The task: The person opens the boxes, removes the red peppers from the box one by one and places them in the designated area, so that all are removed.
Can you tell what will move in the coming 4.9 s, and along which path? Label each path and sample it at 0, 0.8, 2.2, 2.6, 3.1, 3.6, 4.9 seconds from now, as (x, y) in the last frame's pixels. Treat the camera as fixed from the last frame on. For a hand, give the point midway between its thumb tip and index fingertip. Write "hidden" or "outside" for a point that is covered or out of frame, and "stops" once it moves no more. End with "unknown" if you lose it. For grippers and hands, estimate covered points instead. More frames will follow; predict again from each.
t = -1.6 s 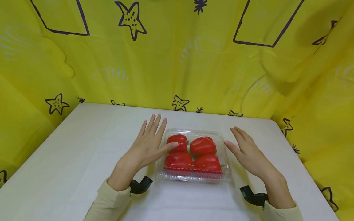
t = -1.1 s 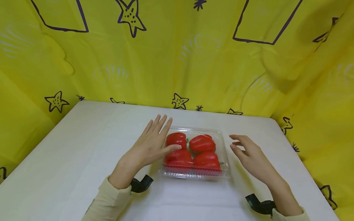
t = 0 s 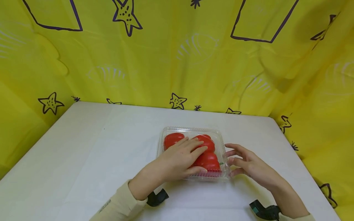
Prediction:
left hand: (209, 159) (231, 177) (230, 172) (230, 170) (233, 170) (215, 164) (173, 155)
right hand: (229, 153) (229, 157) (230, 161) (228, 161) (227, 160) (227, 155) (223, 155)

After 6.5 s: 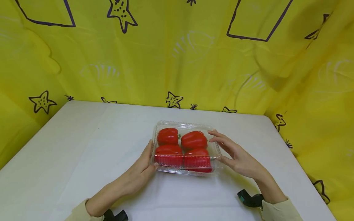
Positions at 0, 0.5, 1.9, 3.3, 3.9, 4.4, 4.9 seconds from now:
left hand: (157, 151) (155, 152) (165, 151) (163, 155) (163, 159) unknown
right hand: (215, 150) (215, 150) (216, 127) (218, 123) (219, 125) stops

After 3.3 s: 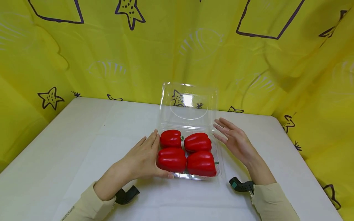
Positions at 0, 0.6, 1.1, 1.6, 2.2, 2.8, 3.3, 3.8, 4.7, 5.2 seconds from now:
red bell pepper: (201, 164) (201, 164) (201, 164) (201, 164) (201, 164) (201, 164) (199, 162) (198, 162) (196, 160) (195, 159)
right hand: (225, 123) (225, 125) (225, 128) (223, 127) (216, 132) (200, 155) (197, 164) (196, 162) (196, 160) (198, 158)

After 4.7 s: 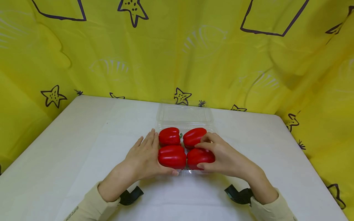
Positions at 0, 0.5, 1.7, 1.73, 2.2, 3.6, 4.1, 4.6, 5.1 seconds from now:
red bell pepper: (201, 159) (201, 158) (203, 161) (203, 161) (206, 161) (214, 153) (205, 157) (219, 148) (229, 138)
right hand: (199, 159) (201, 157) (201, 162) (201, 162) (204, 160) (208, 152) (201, 157) (214, 146) (227, 135)

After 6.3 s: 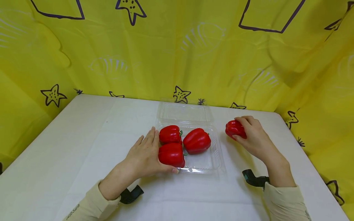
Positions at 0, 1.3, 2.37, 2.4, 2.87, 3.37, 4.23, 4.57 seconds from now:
right hand: (238, 129) (237, 131) (237, 132) (237, 132) (234, 130) (224, 129) (203, 142) (198, 145)

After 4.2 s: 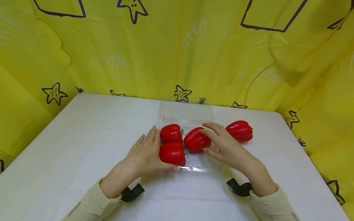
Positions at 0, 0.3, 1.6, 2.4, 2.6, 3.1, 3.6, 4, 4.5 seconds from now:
red bell pepper: (197, 140) (197, 140) (198, 141) (201, 139) (203, 138) (207, 134) (216, 129) (226, 125) (236, 122)
right hand: (204, 141) (199, 144) (195, 145) (201, 141) (204, 139) (208, 135) (218, 130) (226, 127) (235, 124)

